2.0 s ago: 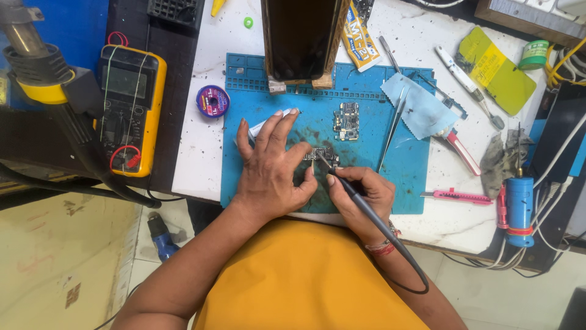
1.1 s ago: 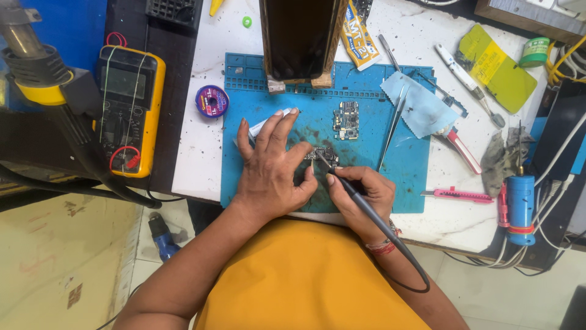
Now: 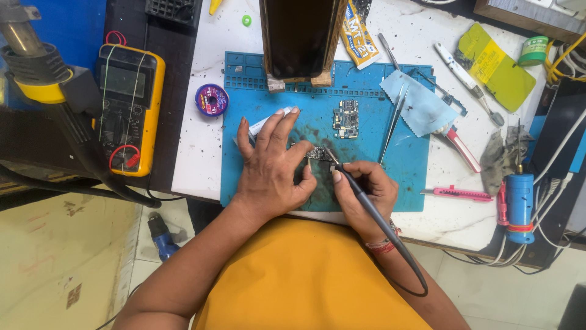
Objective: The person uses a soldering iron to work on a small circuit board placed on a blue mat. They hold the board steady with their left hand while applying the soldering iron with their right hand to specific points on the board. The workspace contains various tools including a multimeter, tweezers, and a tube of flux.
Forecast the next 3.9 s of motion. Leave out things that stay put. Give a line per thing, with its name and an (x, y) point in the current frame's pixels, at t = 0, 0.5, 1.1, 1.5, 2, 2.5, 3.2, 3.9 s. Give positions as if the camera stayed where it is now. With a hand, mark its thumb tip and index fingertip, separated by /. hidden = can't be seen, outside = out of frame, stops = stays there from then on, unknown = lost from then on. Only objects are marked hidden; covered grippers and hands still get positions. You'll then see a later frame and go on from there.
right hand: (338, 172)/(346, 167) (336, 177)/(343, 174) (337, 180)/(345, 177) (332, 180)/(340, 176) stops

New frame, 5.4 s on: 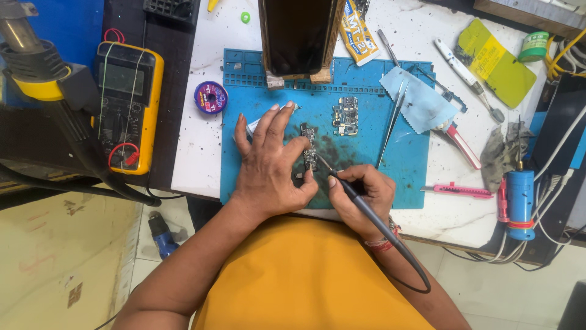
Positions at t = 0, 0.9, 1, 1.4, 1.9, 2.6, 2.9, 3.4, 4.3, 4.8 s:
grey soldering iron: (360, 203) (358, 203) (358, 203) (358, 203) (357, 203) (357, 204) (357, 205) (376, 200) (367, 202) (363, 205)
right hand: (333, 177)/(343, 175) (330, 180)/(339, 176) (330, 179)/(339, 176) (330, 179)/(338, 177) (329, 179)/(337, 176) (328, 179)/(336, 177) (330, 180)/(338, 177) (345, 167)/(352, 168) (335, 176)/(343, 173) (332, 179)/(340, 177)

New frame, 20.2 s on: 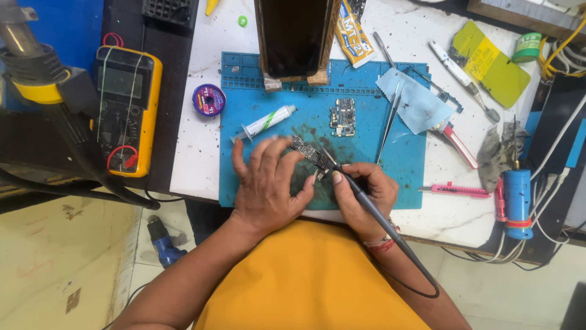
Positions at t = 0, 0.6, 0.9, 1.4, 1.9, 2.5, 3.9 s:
grey soldering iron: (367, 204) (394, 216) (399, 212) (388, 214) (373, 213) (362, 208) (360, 208)
left hand: (311, 179)/(298, 157) (319, 184)/(315, 156) (316, 199)/(314, 186) (306, 181)/(310, 154) (303, 183)/(298, 166) (305, 181)/(301, 165) unknown
right hand: (338, 172)/(347, 167) (364, 187)/(370, 186) (374, 181)/(382, 180) (366, 180)/(373, 178) (345, 187)/(351, 182) (334, 184)/(340, 182) (333, 186)/(339, 184)

